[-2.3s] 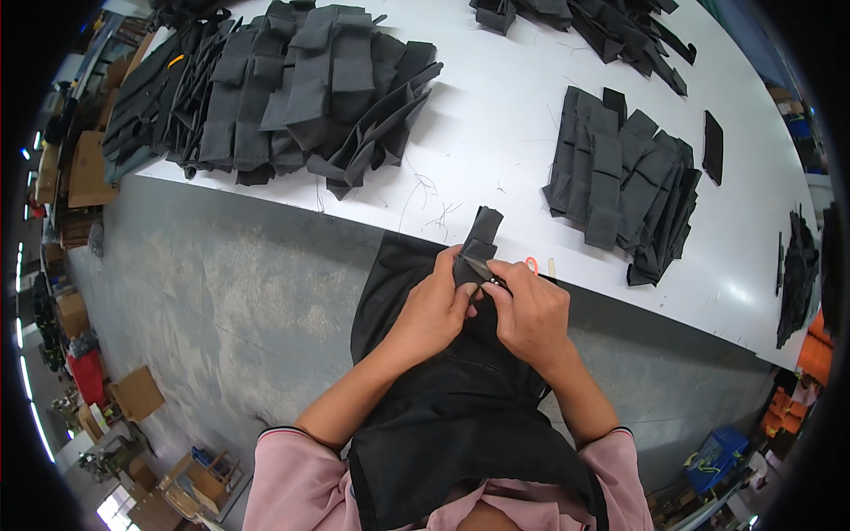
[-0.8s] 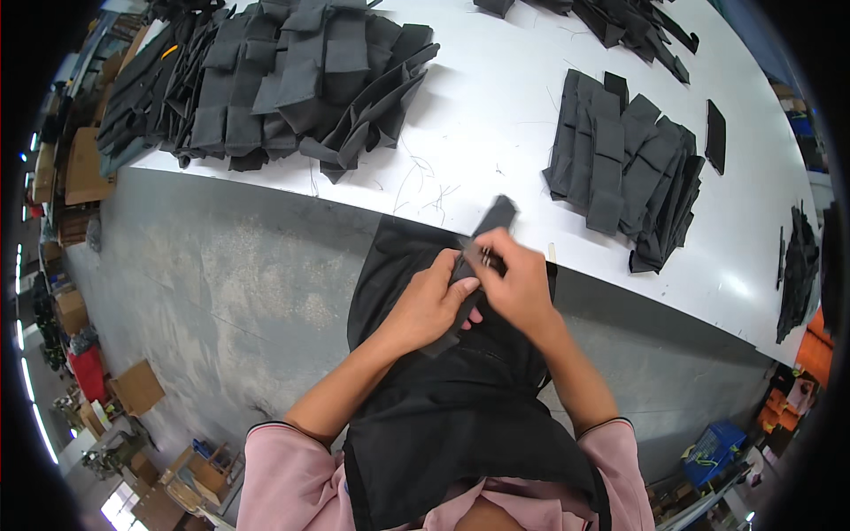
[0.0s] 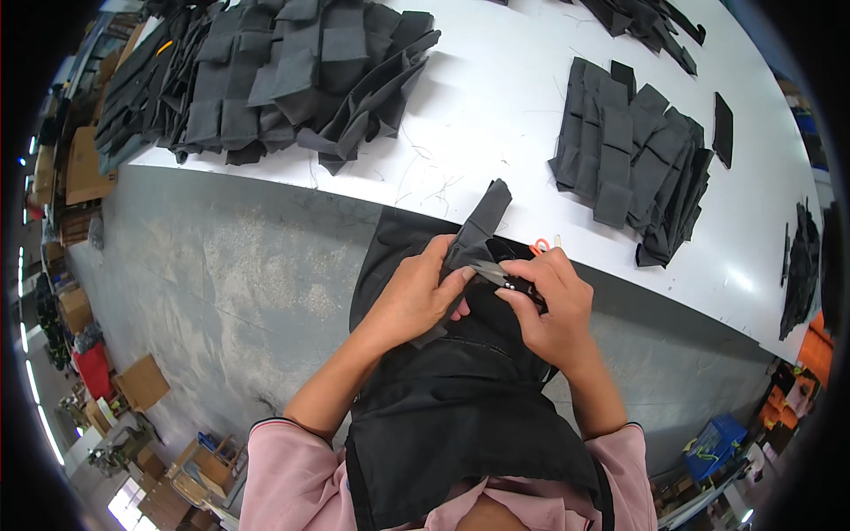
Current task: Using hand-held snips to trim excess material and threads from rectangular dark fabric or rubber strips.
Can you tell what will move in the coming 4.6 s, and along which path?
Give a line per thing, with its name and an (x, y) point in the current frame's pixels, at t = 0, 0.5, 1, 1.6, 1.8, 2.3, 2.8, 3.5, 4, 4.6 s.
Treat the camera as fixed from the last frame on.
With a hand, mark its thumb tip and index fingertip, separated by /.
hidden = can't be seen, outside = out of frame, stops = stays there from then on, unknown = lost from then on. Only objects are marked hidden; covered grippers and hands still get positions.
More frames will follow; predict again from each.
black thread snips with orange cord: (510, 281) (496, 287) (510, 281) (498, 270) (491, 274) (502, 284) (497, 291) (495, 296) (489, 301) (521, 269)
dark gray fabric strip with loops: (465, 259) (464, 260) (467, 255) (469, 274) (469, 282) (465, 290) (459, 314) (461, 322) (461, 326) (465, 286)
left hand: (469, 271)/(464, 250) (458, 241)/(474, 243) (470, 255)/(478, 244) (471, 283)/(480, 271) (472, 287)/(481, 278) (472, 296)/(480, 291) (469, 315)/(469, 315) (467, 324)/(458, 324) (465, 330)/(459, 330) (471, 296)/(475, 291)
right hand: (504, 290)/(508, 269) (483, 286)/(482, 260) (502, 286)/(510, 260) (508, 278)/(507, 256) (510, 283)/(500, 264) (507, 293)/(503, 272) (507, 298)/(496, 280) (508, 302)/(506, 285) (503, 308)/(491, 293) (524, 289)/(515, 265)

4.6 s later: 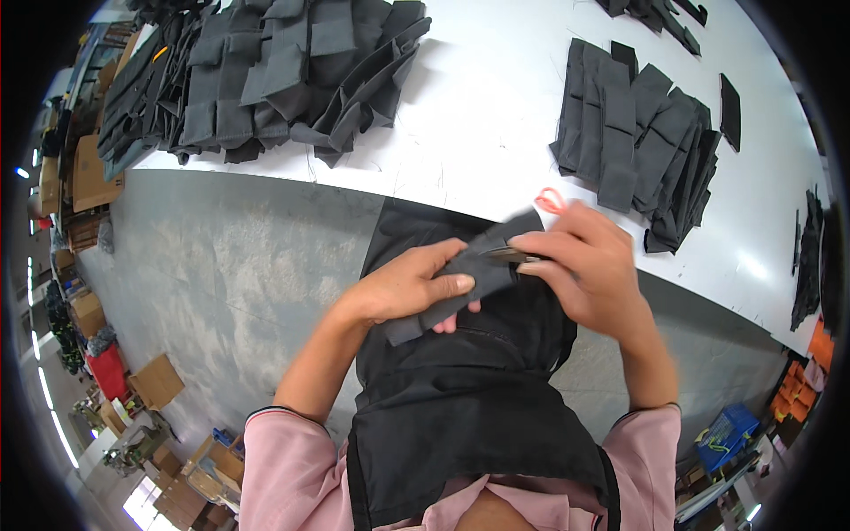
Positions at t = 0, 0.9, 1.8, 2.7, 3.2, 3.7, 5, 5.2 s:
black thread snips with orange cord: (522, 256) (511, 277) (523, 233) (505, 236) (503, 235) (516, 267) (500, 286) (498, 292)
dark gray fabric strip with loops: (467, 275) (474, 238) (474, 240) (480, 231) (477, 227) (437, 186) stops
left hand: (474, 285)/(478, 280) (470, 223)/(485, 215) (470, 243)/(484, 229) (477, 248)/(475, 226) (475, 249)/(464, 222) (415, 168)/(451, 169) (419, 153)/(444, 161) (420, 152)/(446, 162)
right hand: (526, 277)/(516, 252) (506, 284)/(519, 264) (525, 242)/(535, 226) (504, 240)/(509, 217) (502, 242)/(510, 223) (510, 280)/(517, 256) (502, 290)/(505, 276) (495, 299)/(502, 284)

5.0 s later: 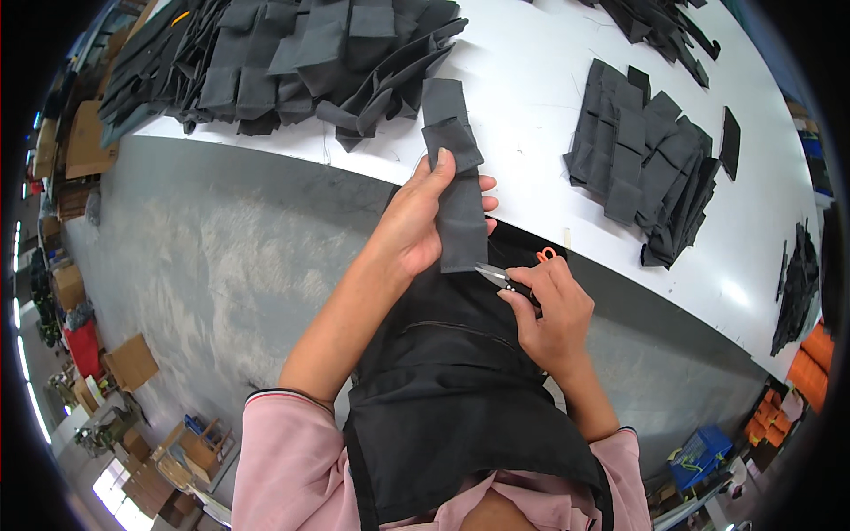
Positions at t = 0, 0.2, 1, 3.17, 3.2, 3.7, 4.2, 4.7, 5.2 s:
black thread snips with orange cord: (510, 284) (508, 290) (470, 312) (514, 251) (512, 242) (527, 178) (538, 269) (550, 266) (521, 263)
dark gray fabric strip with loops: (457, 177) (459, 178) (470, 181) (491, 227) (488, 234) (489, 248) (469, 257) (472, 252) (475, 262)
left hand: (445, 146)/(465, 158) (446, 146)/(467, 159) (463, 148)/(480, 152) (477, 241)/(478, 186) (480, 262)/(477, 188) (511, 289)/(487, 246) (486, 276)/(481, 212) (491, 281)/(483, 234) (490, 298)/(486, 254)
right hand: (511, 288)/(516, 274) (504, 297)/(513, 282) (484, 299)/(465, 281) (514, 250)/(510, 218) (511, 241)/(505, 208) (501, 176)/(498, 186) (522, 266)/(537, 247) (532, 267)/(544, 249) (518, 275)/(525, 250)

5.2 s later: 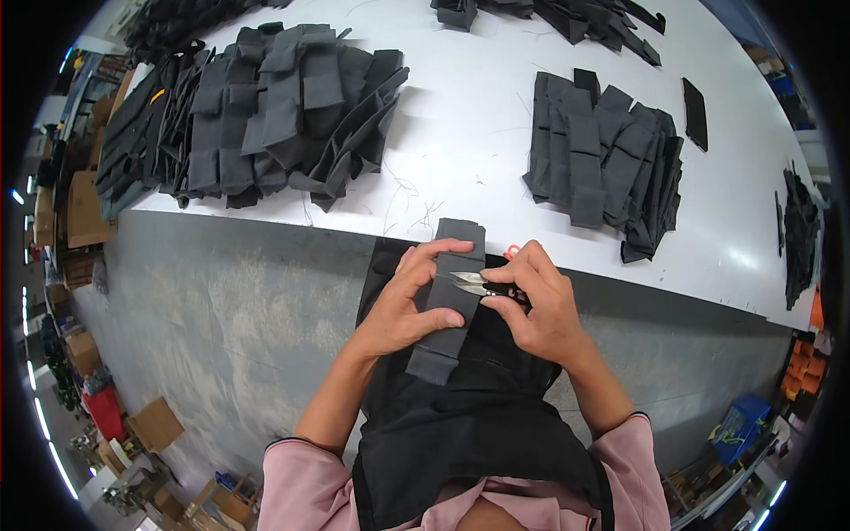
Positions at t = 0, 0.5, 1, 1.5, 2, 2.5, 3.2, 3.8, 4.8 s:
black thread snips with orange cord: (491, 288) (510, 274) (510, 307) (491, 242) (506, 270) (502, 273) (490, 275) (491, 278) (489, 288)
dark gray fabric strip with loops: (449, 295) (436, 275) (453, 262) (448, 266) (445, 271) (448, 274) (446, 281) (449, 283) (453, 287)
left hand: (466, 325)/(459, 286) (455, 272)/(441, 229) (411, 213)/(430, 220) (450, 271)/(438, 273) (448, 261)/(442, 272) (454, 266)/(443, 280) (456, 277)/(446, 286) (457, 284)/(449, 289) (462, 290)/(456, 294)
right hand: (491, 299)/(492, 276) (497, 292)/(506, 267) (478, 301)/(484, 281) (465, 258)/(470, 266) (501, 277)/(508, 253) (499, 279)/(504, 260) (492, 287)/(495, 259) (489, 291)/(495, 262) (489, 298)/(493, 271)

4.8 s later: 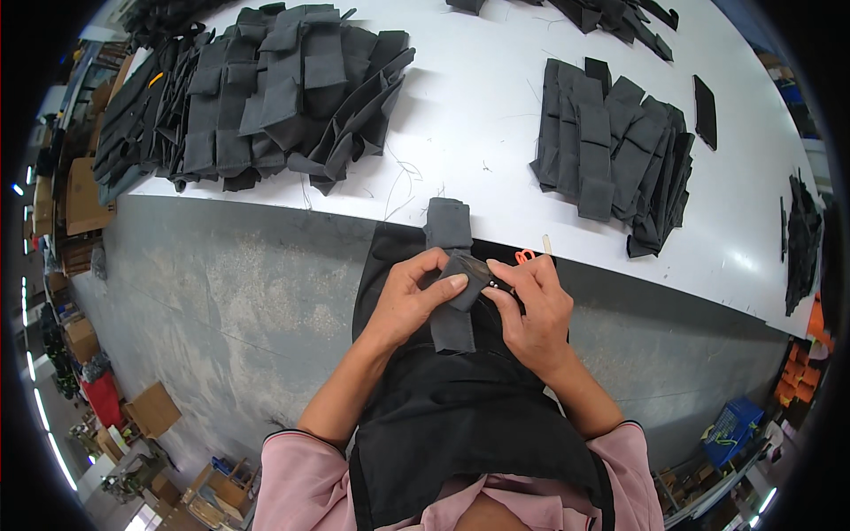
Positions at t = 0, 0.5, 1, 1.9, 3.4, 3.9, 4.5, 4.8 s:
black thread snips with orange cord: (493, 279) (523, 285) (493, 223) (509, 298) (491, 299) (489, 301) (496, 298) (496, 299)
left hand: (465, 280)/(458, 283) (466, 272)/(454, 279) (452, 262)/(475, 265) (445, 239)/(449, 250) (457, 248)/(458, 260) (462, 251)/(459, 265) (463, 248)/(449, 272) (460, 251)/(446, 275)
right hand: (492, 288)/(498, 261) (509, 296)/(523, 264) (467, 228)/(470, 242) (496, 303)/(502, 279) (494, 309)/(496, 289) (488, 312)/(496, 292) (492, 308)/(502, 289) (493, 308)/(503, 288)

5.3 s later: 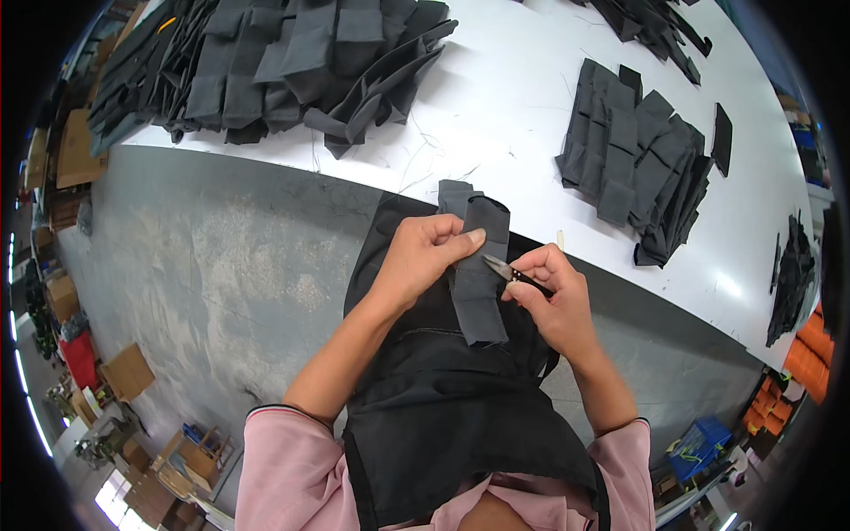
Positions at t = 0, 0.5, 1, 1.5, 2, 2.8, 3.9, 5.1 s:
black thread snips with orange cord: (514, 273) (513, 289) (511, 287) (606, 223) (623, 166) (562, 195) (559, 231) (543, 248)
dark gray fabric strip with loops: (479, 264) (474, 259) (474, 258) (396, 174) (263, 27) stops
dark gray fabric strip with loops: (622, 151) (622, 151) (622, 151) (622, 151) (609, 138) (526, 155) (483, 240) (474, 262)
left hand: (476, 238)/(455, 258) (476, 225)/(451, 251) (475, 223)/(451, 246) (359, 181)/(398, 150) (388, 99)/(415, 63) (503, 212)/(516, 174) (479, 175)/(494, 204) (490, 200)/(495, 231)
right hand: (503, 287)/(514, 276) (491, 291)/(506, 273) (504, 295)/(514, 271) (588, 213)/(594, 202) (603, 158)/(626, 151) (532, 195)/(531, 162) (543, 233)/(561, 208) (543, 249)/(549, 224)

